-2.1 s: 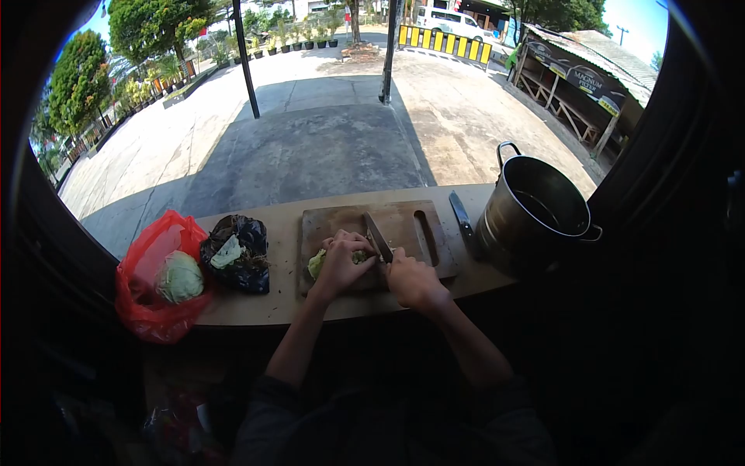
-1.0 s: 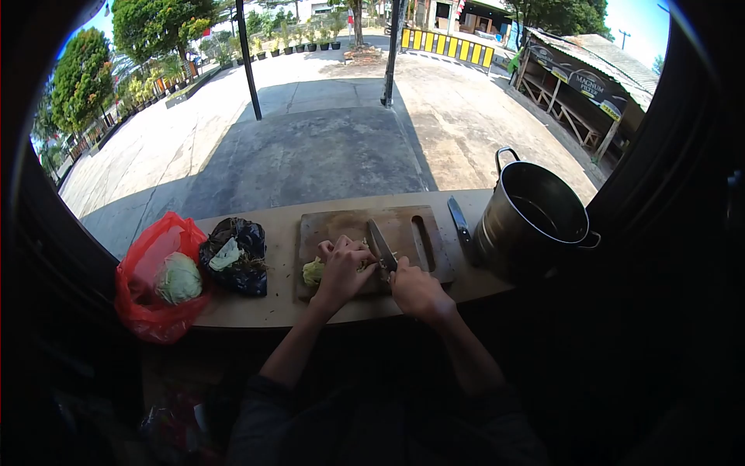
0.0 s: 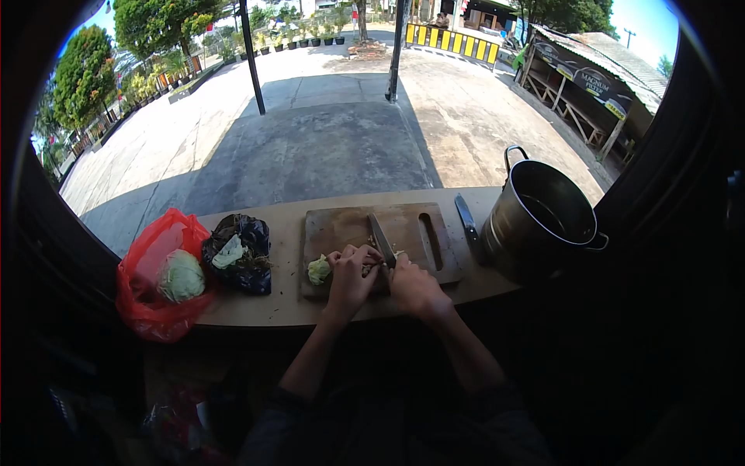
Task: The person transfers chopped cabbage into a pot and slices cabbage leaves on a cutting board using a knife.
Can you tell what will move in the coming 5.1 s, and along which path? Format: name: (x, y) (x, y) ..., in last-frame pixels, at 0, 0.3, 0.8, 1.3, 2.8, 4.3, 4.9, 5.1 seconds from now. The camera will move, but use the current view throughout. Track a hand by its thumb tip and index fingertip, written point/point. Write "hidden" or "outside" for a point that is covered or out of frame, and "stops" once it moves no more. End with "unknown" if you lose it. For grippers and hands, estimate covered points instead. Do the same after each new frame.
left hand: (380, 269)/(378, 259) (378, 263)/(373, 250) (375, 262)/(370, 252) (375, 240)/(375, 237) (381, 272)/(378, 265) (377, 265)/(378, 256) (380, 263)/(373, 254) (378, 263)/(370, 255)

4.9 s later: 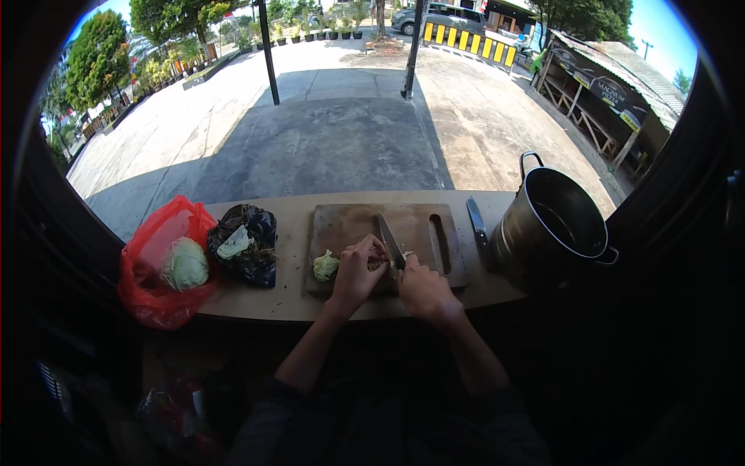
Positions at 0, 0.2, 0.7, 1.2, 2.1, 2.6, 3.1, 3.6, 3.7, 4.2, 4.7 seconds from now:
large kitchen knife with black handle: (391, 243) (387, 237) (385, 242) (383, 234) (377, 239) (376, 246) (374, 242) (374, 241) (373, 248) stops
shredded cabbage: (380, 261) (378, 262) (383, 263) (373, 264) (384, 263) (387, 264) (387, 264) (383, 264) (394, 264) (397, 263) (387, 265)
left hand: (388, 263)/(381, 254) (386, 263)/(378, 254) (386, 263)/(376, 258) (382, 263)/(373, 255) (377, 263)/(370, 254) (375, 264)/(370, 256) (375, 269)/(374, 258) (372, 269)/(373, 262) stops
right hand: (399, 272)/(409, 268) (395, 268)/(405, 264) (393, 273)/(404, 271) (393, 263)/(403, 260) (389, 271)/(398, 268) (390, 282)/(400, 276) (387, 281)/(396, 276) (390, 273)/(397, 268) (388, 286)/(397, 280) (386, 277)/(394, 270) (386, 278)/(395, 274)

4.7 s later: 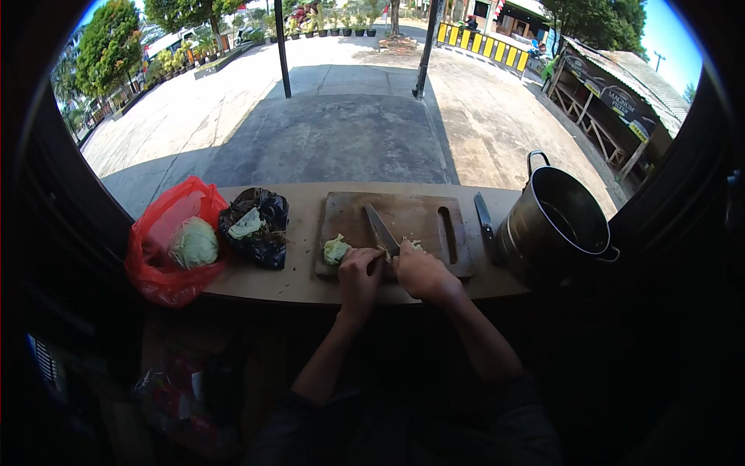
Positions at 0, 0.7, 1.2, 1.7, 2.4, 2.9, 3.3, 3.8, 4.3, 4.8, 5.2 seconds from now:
large kitchen knife with black handle: (383, 233) (378, 228) (378, 232) (374, 230) (371, 229) (367, 229) (368, 229) (399, 233) (385, 243) (412, 235) (428, 237)
shredded cabbage: (397, 252) (401, 249) (400, 251) (405, 250) (403, 250) (405, 249) (406, 250) (401, 248) (411, 244) (404, 251) (407, 250)
left hand: (382, 257)/(381, 250) (382, 257)/(372, 249) (374, 261)/(371, 257) (373, 257)/(371, 238) (372, 259)/(365, 239) (370, 260)/(362, 245) (369, 260)/(362, 246) (388, 242)/(386, 236) (407, 240)/(404, 243) (376, 221)/(384, 219) (385, 237)/(388, 235)
right hand: (395, 263)/(404, 260) (397, 262)/(403, 254) (393, 257)/(405, 256) (387, 267)/(395, 263) (382, 268)/(393, 266) (382, 265)/(391, 262) (379, 264)/(391, 262) (410, 262)/(420, 254) (415, 276)/(424, 259) (430, 265)/(440, 259) (445, 264)/(453, 261)

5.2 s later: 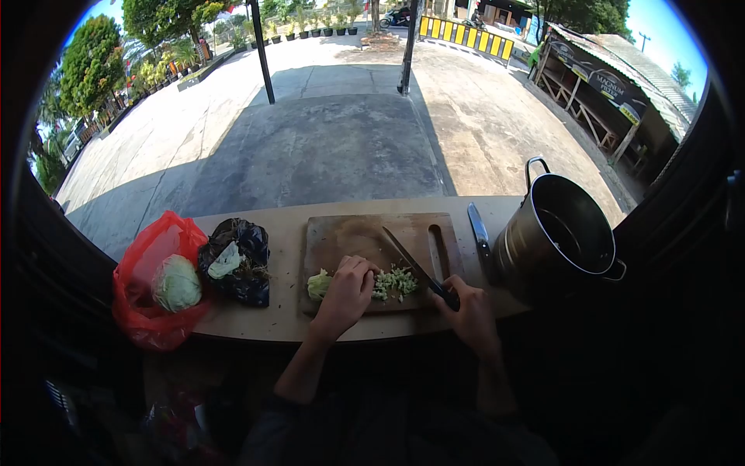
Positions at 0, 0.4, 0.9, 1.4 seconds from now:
large kitchen knife with black handle: (417, 267) (402, 258) (430, 264) (414, 277)
left hand: (369, 272)/(373, 268) (350, 266)/(357, 258) (367, 261)/(366, 252) (381, 302)/(377, 267)
right hand: (436, 296)/(445, 290) (431, 281)/(437, 270) (457, 294)/(462, 288) (429, 315)/(437, 308)

